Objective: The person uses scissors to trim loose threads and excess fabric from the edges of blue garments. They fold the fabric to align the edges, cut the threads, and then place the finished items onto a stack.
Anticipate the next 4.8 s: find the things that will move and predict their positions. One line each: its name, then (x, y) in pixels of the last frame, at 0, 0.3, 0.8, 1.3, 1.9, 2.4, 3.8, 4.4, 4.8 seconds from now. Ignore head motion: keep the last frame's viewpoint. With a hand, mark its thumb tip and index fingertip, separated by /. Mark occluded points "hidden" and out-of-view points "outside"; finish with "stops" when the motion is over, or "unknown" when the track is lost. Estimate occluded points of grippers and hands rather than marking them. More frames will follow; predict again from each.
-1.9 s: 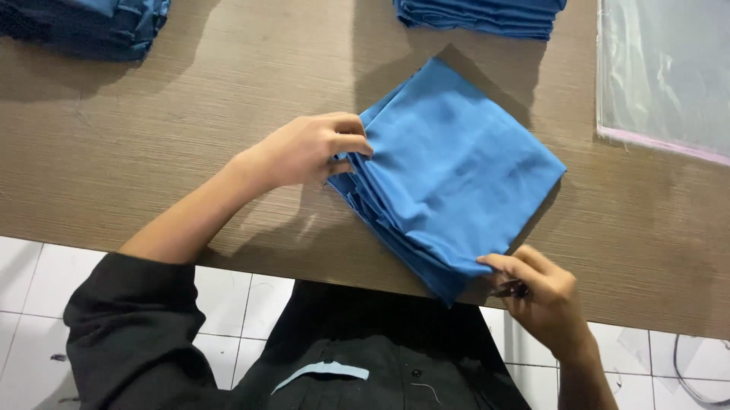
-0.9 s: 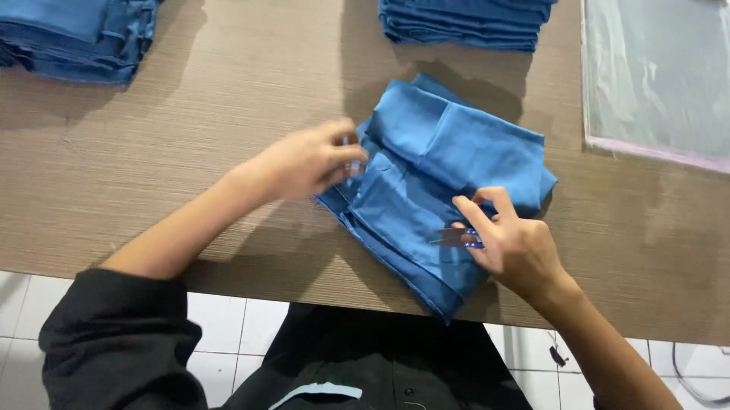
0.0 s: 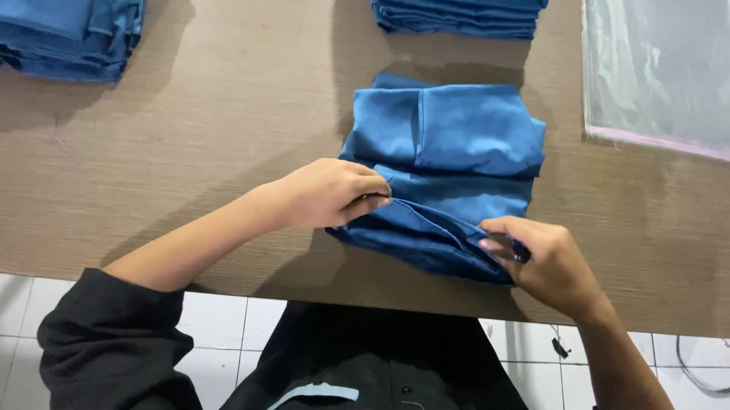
folded blue garment: (439, 182) (442, 174) (434, 170) (432, 168) (433, 169) (431, 169) (429, 178) (432, 169) (438, 173)
blue-handled thread snips: (512, 246) (512, 214) (458, 293) (426, 253) (437, 230) (413, 262) (381, 209) (402, 231) (416, 202)
left hand: (384, 202)/(380, 203) (389, 186)/(371, 194) (376, 193)/(377, 188) (355, 244)/(355, 223) (363, 209)/(358, 209) (362, 204)/(355, 205) (350, 195)/(360, 195) (361, 200)/(360, 198) (356, 202)/(362, 205)
right hand: (484, 249)/(483, 231) (487, 219)/(488, 210) (455, 277)/(434, 253) (428, 255)/(410, 234) (424, 230)/(416, 220) (416, 265)/(393, 239) (389, 216)/(389, 216) (390, 250)/(402, 219) (406, 203)/(412, 201)

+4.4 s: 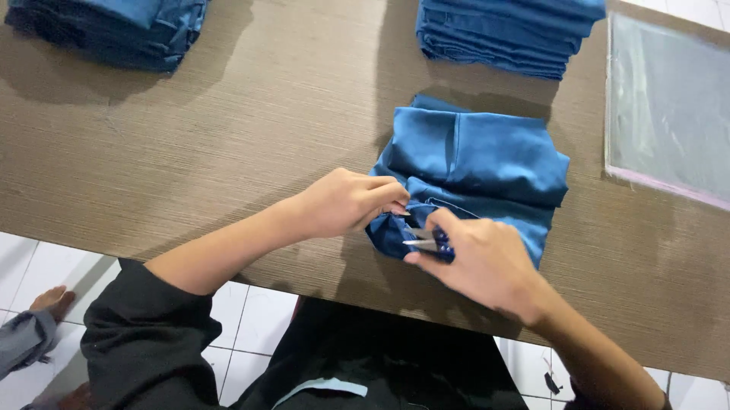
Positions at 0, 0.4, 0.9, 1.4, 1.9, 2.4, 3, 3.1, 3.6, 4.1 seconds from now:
blue-handled thread snips: (431, 241) (447, 215) (431, 204) (439, 194) (438, 195) (438, 197) stops
left hand: (401, 206)/(400, 205) (398, 207)/(402, 211) (389, 184)/(389, 182) (415, 224)/(409, 211) (390, 209)/(391, 191) (386, 191)/(380, 190) (387, 210)/(382, 194) (383, 207)/(377, 195) (386, 197)/(379, 197) (388, 190)/(383, 186)
right hand: (418, 258)/(432, 230) (437, 215)/(443, 214) (435, 205)/(426, 191) (430, 199)/(421, 188) (432, 199)/(424, 199) (434, 199)/(424, 197) (434, 205)/(420, 191) (434, 205)/(420, 190) (434, 209)/(419, 191) (427, 205)/(419, 188)

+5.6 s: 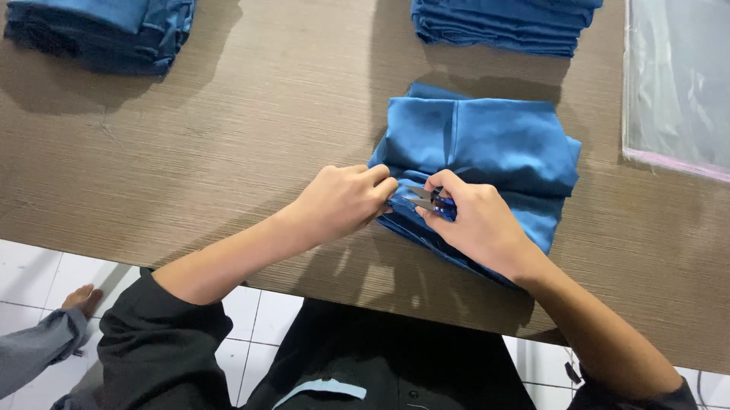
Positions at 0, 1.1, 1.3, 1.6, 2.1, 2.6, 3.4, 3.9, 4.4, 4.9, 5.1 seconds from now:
blue-handled thread snips: (433, 202) (428, 200) (425, 204) (424, 202) (406, 198) (399, 197) (466, 214) (401, 247) (398, 216) (391, 210) (389, 208)
left hand: (386, 209)/(381, 195) (373, 209)/(370, 198) (371, 209)/(372, 205) (370, 195)/(375, 194) (357, 188)/(392, 171) (361, 187)/(394, 170) (362, 191)/(366, 196) (355, 193)/(373, 195) (369, 193)/(373, 191) stops
right hand: (429, 214)/(426, 191) (425, 216)/(424, 193) (423, 219)/(421, 194) (425, 223)/(424, 198) (418, 207)/(419, 197) (412, 203)/(416, 203) (468, 227)/(488, 223) (391, 262)/(385, 230) (404, 230)/(403, 212) (399, 221)/(406, 218) (400, 220)/(407, 219)

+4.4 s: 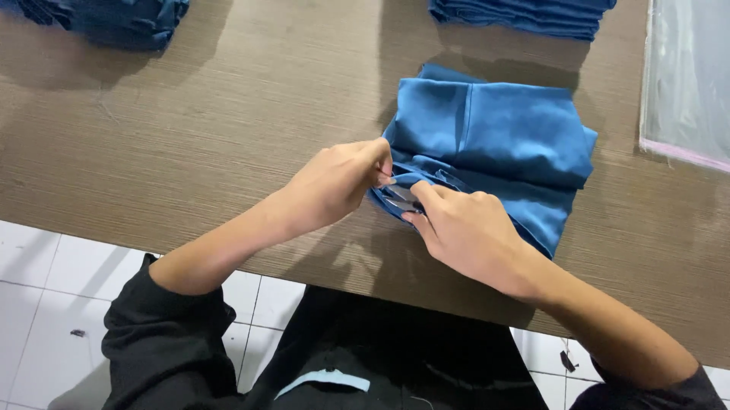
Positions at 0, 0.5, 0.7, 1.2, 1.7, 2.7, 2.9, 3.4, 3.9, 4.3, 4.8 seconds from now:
blue-handled thread snips: (406, 200) (399, 195) (398, 193) (406, 199) (525, 220) (473, 274) (468, 274) (457, 271) (456, 269) (466, 284) (525, 279)
left hand: (377, 176)/(381, 174) (384, 177)/(380, 174) (381, 177)/(380, 173) (372, 171)/(372, 164) (323, 240)/(331, 219) (445, 256)/(439, 250) (445, 252)/(439, 246) (446, 256)/(438, 250) (441, 257)/(436, 252) (426, 289)/(413, 283) (417, 209)/(410, 202)
right hand: (412, 216)/(411, 197) (407, 206)/(414, 203) (408, 205)/(415, 204) (414, 211)/(420, 202) (495, 242)/(506, 217) (472, 289)/(487, 274) (469, 287)/(484, 276) (460, 279)/(481, 287) (460, 280)/(479, 284) (463, 298)/(482, 286) (536, 279)/(522, 264)

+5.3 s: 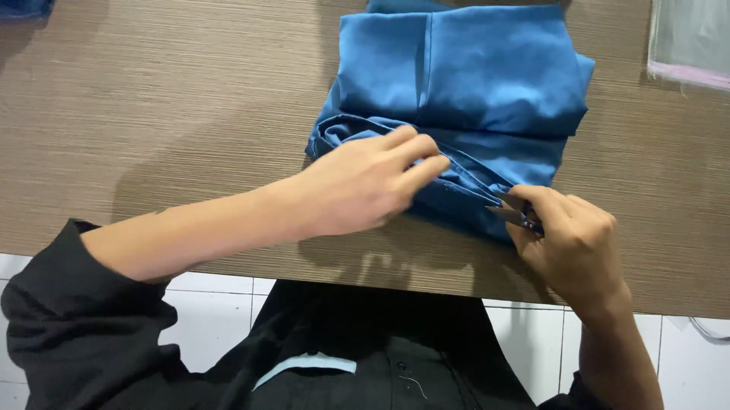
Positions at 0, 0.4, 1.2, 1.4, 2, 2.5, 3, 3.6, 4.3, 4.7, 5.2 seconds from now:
blue-handled thread snips: (518, 213) (515, 207) (466, 197) (486, 185) (466, 174) (456, 169) (455, 169) (461, 171) (521, 183) (524, 183) (558, 222)
left hand: (419, 178)/(438, 162) (448, 191)/(443, 180) (447, 162)/(438, 154) (445, 159)/(437, 152) (446, 158)/(432, 146) (445, 159)/(433, 146) (445, 158)/(435, 144) (448, 148)/(433, 143) (451, 263)/(443, 252) (438, 198)/(441, 170) (447, 195)/(457, 174)
right hand: (508, 209)/(515, 197) (506, 210)/(511, 190) (464, 214)/(465, 184) (477, 208)/(486, 175) (468, 186)/(475, 181) (464, 179)/(465, 174) (466, 180)/(464, 178) (470, 185)/(473, 183) (496, 197)/(523, 176) (498, 196)/(520, 175) (520, 213)/(530, 210)

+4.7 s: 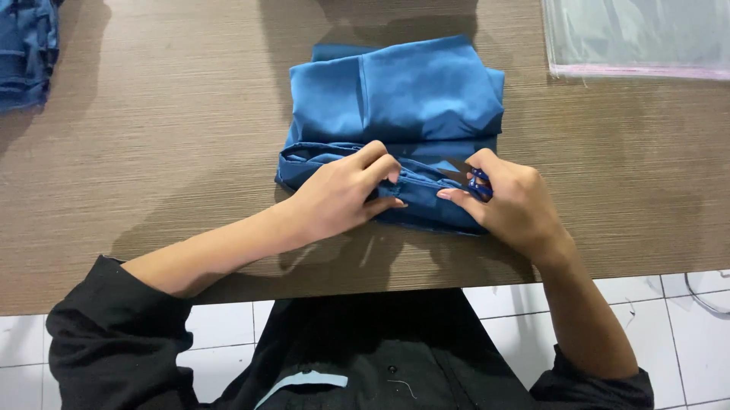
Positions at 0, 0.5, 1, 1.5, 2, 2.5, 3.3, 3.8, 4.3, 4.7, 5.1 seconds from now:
blue-handled thread snips: (470, 180) (499, 205) (491, 211) (490, 206) (447, 198) (457, 191) (490, 195) (478, 205) stops
left hand: (398, 203)/(394, 178) (404, 199)/(407, 179) (435, 204)/(432, 182) (429, 180)/(426, 178) (425, 171)/(424, 171) (432, 194)/(418, 195) (414, 206)/(415, 180) (407, 203)/(407, 188) (411, 191)/(405, 188) (403, 180)/(395, 178) (407, 203)/(401, 183)
right hand: (451, 195)/(466, 173) (467, 203)/(475, 199) (475, 196)/(466, 201) (475, 218)/(485, 197) (452, 215)/(465, 202) (456, 205)/(472, 193) (472, 194)/(489, 190) (459, 203)/(482, 192) (460, 201)/(483, 191) stops

